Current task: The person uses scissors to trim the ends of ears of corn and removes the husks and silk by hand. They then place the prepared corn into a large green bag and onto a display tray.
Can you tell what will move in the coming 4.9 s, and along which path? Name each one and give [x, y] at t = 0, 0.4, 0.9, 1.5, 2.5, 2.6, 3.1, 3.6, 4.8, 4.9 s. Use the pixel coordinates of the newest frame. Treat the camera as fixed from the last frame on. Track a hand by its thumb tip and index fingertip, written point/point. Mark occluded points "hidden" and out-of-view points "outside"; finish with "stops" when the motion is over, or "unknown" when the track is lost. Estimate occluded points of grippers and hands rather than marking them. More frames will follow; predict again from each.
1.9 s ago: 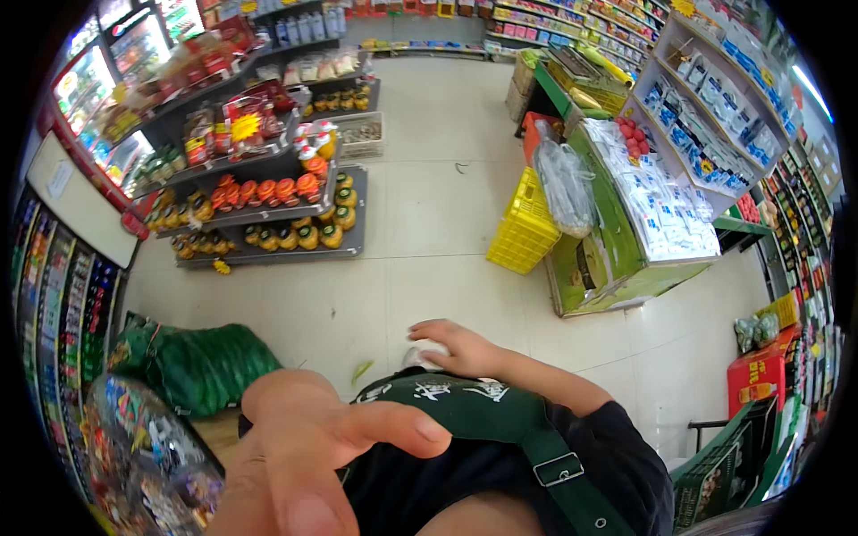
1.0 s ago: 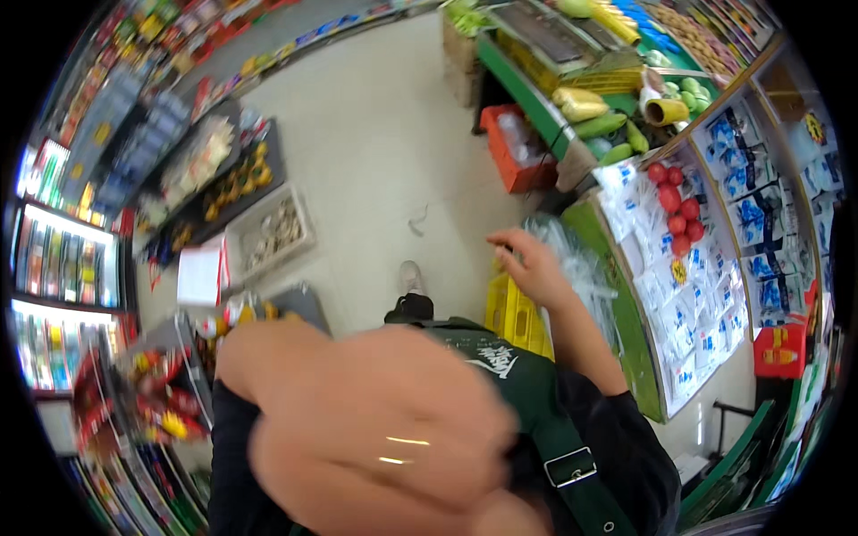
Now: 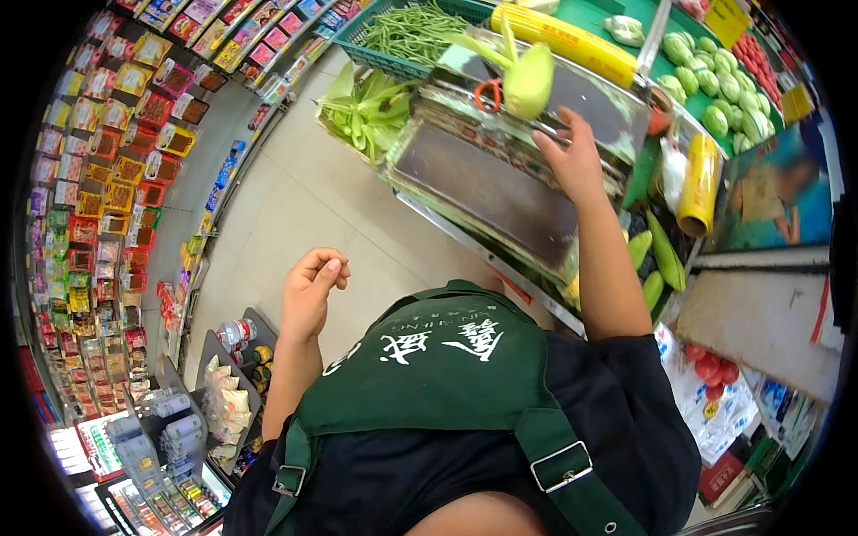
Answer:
large partly husked ear of corn: [528, 80] [535, 67] [378, 35] [337, 88] [302, 56] [296, 60] [292, 36] [294, 53] [310, 51] [315, 50]
red-handled scissors: [485, 95] [485, 95] [485, 95] [485, 95] [485, 95] [485, 95] [485, 95] [485, 95] [532, 104] [537, 107]
left hand: [337, 264]/[344, 263] [338, 146]/[344, 148] [392, 27]/[415, 31] [324, 74]/[329, 79] [313, 52]/[321, 51] [299, 50]/[305, 47] [306, 50]/[313, 38] [309, 52]/[323, 52] [294, 46]/[312, 41] [301, 45]/[317, 39]
right hand: [536, 136]/[561, 112] [534, 75]/[563, 70] [370, 73]/[406, 38] [278, 80]/[285, 95] [298, 93]/[301, 87] [325, 104]/[334, 100] [309, 12]/[306, 20] [315, 29]/[308, 41] [523, 114]/[536, 95] [533, 119]/[540, 90]

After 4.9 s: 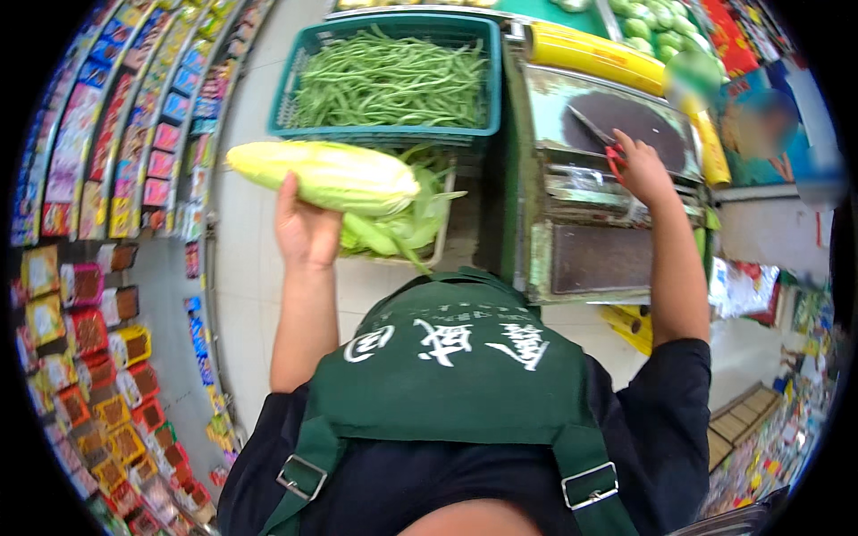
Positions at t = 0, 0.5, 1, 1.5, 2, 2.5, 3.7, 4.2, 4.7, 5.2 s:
large partly husked ear of corn: [324, 176] [288, 197] [292, 229] [319, 221] [301, 233] [298, 225] [321, 230] [337, 239] [306, 270] [326, 227]
red-handled scissors: [607, 145] [450, 235] [399, 234] [422, 244] [433, 229] [394, 230] [425, 240] [417, 232] [457, 179] [547, 174]
left hand: [287, 175]/[300, 151] [273, 211]/[280, 173] [320, 238]/[288, 210] [312, 216]/[308, 210] [269, 242]/[286, 223] [306, 224]/[290, 213] [302, 226]/[310, 216] [302, 227]/[327, 203] [275, 255]/[307, 235] [342, 245]/[313, 200]
right hand: [627, 169]/[620, 132] [448, 223]/[435, 235] [377, 239]/[394, 257] [415, 255]/[430, 261] [411, 241]/[428, 243] [371, 203]/[386, 241] [406, 250]/[439, 261] [397, 229]/[416, 250] [436, 185]/[458, 190] [544, 172]/[539, 145]

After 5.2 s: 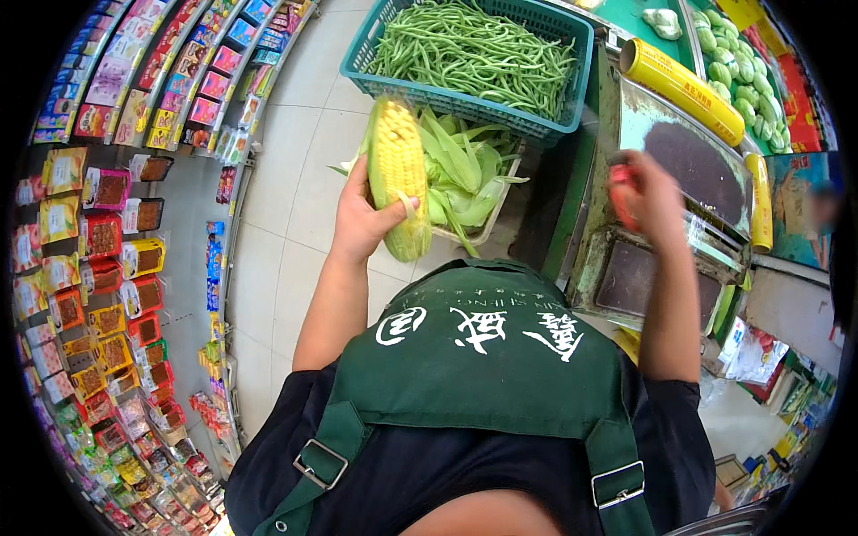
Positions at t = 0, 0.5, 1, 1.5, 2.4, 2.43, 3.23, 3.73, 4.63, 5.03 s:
large partly husked ear of corn: [399, 177] [475, 180] [480, 187] [464, 194] [357, 170] [364, 171] [420, 168] [435, 109] [385, 114] [364, 91]
red-handled scissors: [622, 190] [685, 173] stops
left hand: [414, 200]/[391, 146] [468, 187]/[497, 153] [474, 162]/[490, 132] [441, 166]/[470, 149] [270, 127]/[329, 88] [279, 125]/[334, 91] [396, 151]/[406, 117] [446, 147]/[440, 75] [357, 85]/[374, 72] [327, 44]/[358, 47]
right hand: [619, 187]/[621, 160] [605, 135]/[596, 120] [524, 77]/[498, 88] [488, 127]/[509, 122] [458, 163]/[466, 132] [451, 159]/[456, 131] [464, 215]/[465, 158] [464, 107]/[469, 102] [431, 83]/[428, 90] [489, 198]/[490, 203]

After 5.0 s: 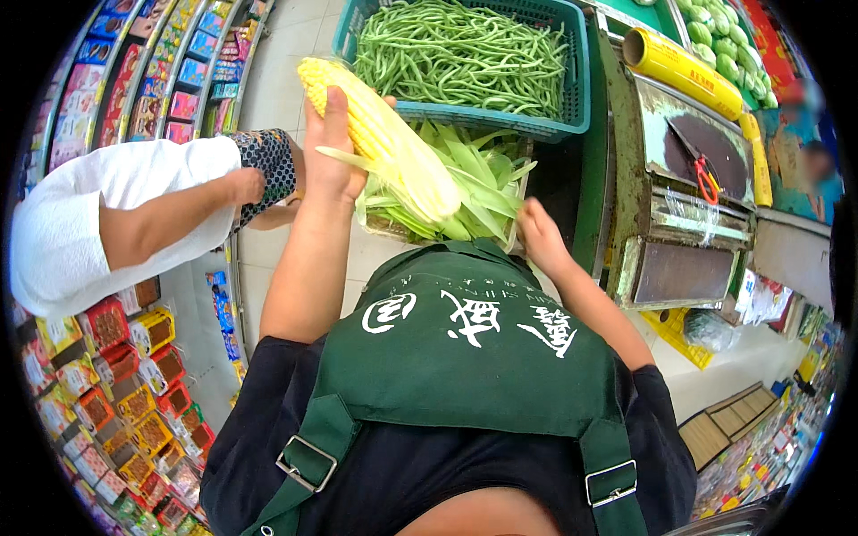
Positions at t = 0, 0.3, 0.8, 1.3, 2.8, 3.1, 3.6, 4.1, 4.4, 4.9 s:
large partly husked ear of corn: [381, 141] [429, 161] [440, 183] [421, 163] [428, 157] [437, 156] [430, 161] [422, 157] [423, 165] [383, 157]
left hand: [324, 91]/[357, 85] [397, 132]/[425, 94] [451, 198]/[449, 118] [364, 122]/[385, 84] [436, 173]/[422, 100] [452, 182]/[433, 103] [428, 167]/[418, 99] [437, 179]/[410, 105] [447, 193]/[417, 117] [331, 119]/[338, 98]
right hand: [518, 218]/[519, 221] [461, 142]/[462, 120] [471, 154]/[478, 141] [509, 136]/[503, 145] [460, 157]/[468, 142] [476, 162]/[481, 149] [499, 136]/[500, 136] [460, 164]/[467, 151] [463, 170]/[471, 155] [475, 196]/[475, 188]

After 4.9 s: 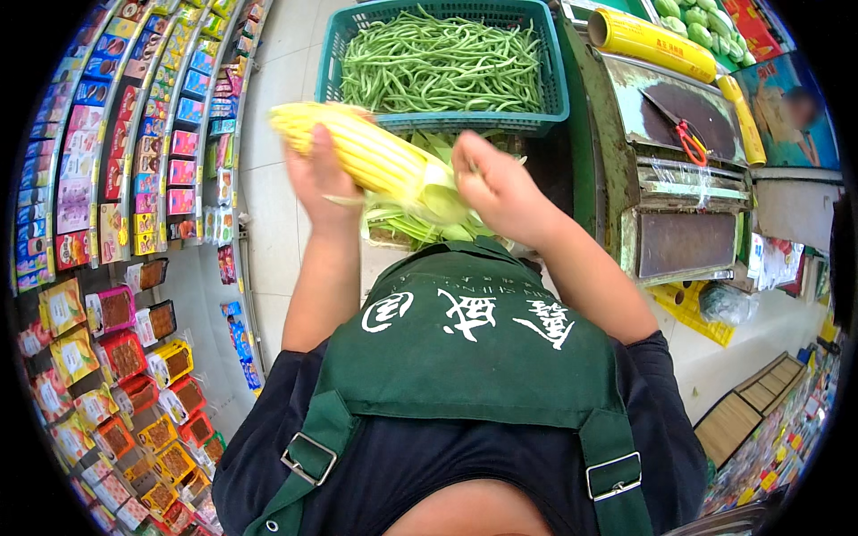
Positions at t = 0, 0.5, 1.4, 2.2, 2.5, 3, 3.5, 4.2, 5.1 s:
large partly husked ear of corn: [369, 158] [346, 147] [256, 136] [320, 175] [448, 189] [640, 126] [668, 106] [666, 106] [681, 126]
red-handled scissors: [681, 130] [681, 130] [681, 130] [681, 130] [683, 130] [688, 151] [699, 216] [681, 246] [681, 246]
left hand: [318, 127]/[323, 109] [251, 109]/[262, 106] [183, 150]/[202, 141] [249, 114]/[280, 111] [420, 180]/[486, 184] [682, 181]/[660, 108] [679, 126]/[700, 104] [685, 114]/[685, 96] [690, 144]/[702, 132]
right hand: [460, 186]/[460, 179] [439, 197]/[451, 146] [508, 233]/[513, 234] [529, 184]/[530, 145] [702, 149]/[701, 131] [692, 169]/[689, 144] [701, 232]/[696, 212] [696, 150]/[693, 145] unknown

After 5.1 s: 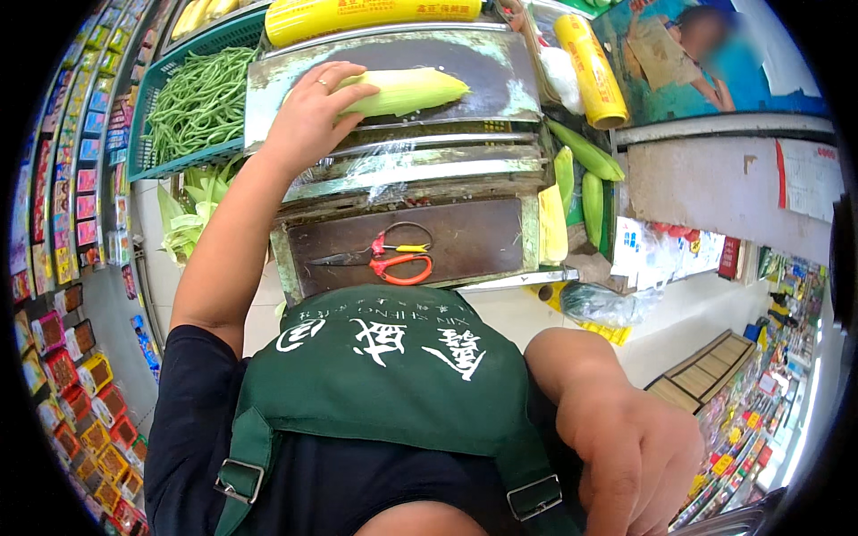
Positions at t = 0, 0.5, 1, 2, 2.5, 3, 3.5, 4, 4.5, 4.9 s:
green unhusked ear of corn: [564, 174] [564, 174] [564, 174] [564, 174] [564, 174] [564, 174] [564, 174] [564, 174] [558, 171] [630, 215]
sheet of clear cling film: [375, 166] [375, 166] [375, 166] [361, 167] [358, 165] [349, 164] [403, 189] [400, 197] [406, 177] [406, 177]
left hand: [358, 117]/[371, 92] [386, 199]/[369, 200] [278, 187]/[268, 189] [306, 172]/[293, 180] [296, 160]/[295, 178] [284, 150]/[282, 172] [277, 219]/[273, 241] [291, 216]/[285, 237] [328, 124]/[324, 84] [359, 138]/[376, 76]
right hand: [642, 512]/[641, 484] [655, 490]/[645, 478] [651, 504]/[636, 507] [409, 191]/[407, 191] [405, 185]/[409, 189] [391, 199]/[384, 207] [527, 224]/[530, 234] [566, 216]/[568, 218] [550, 182]/[569, 185] [624, 223]/[652, 211]

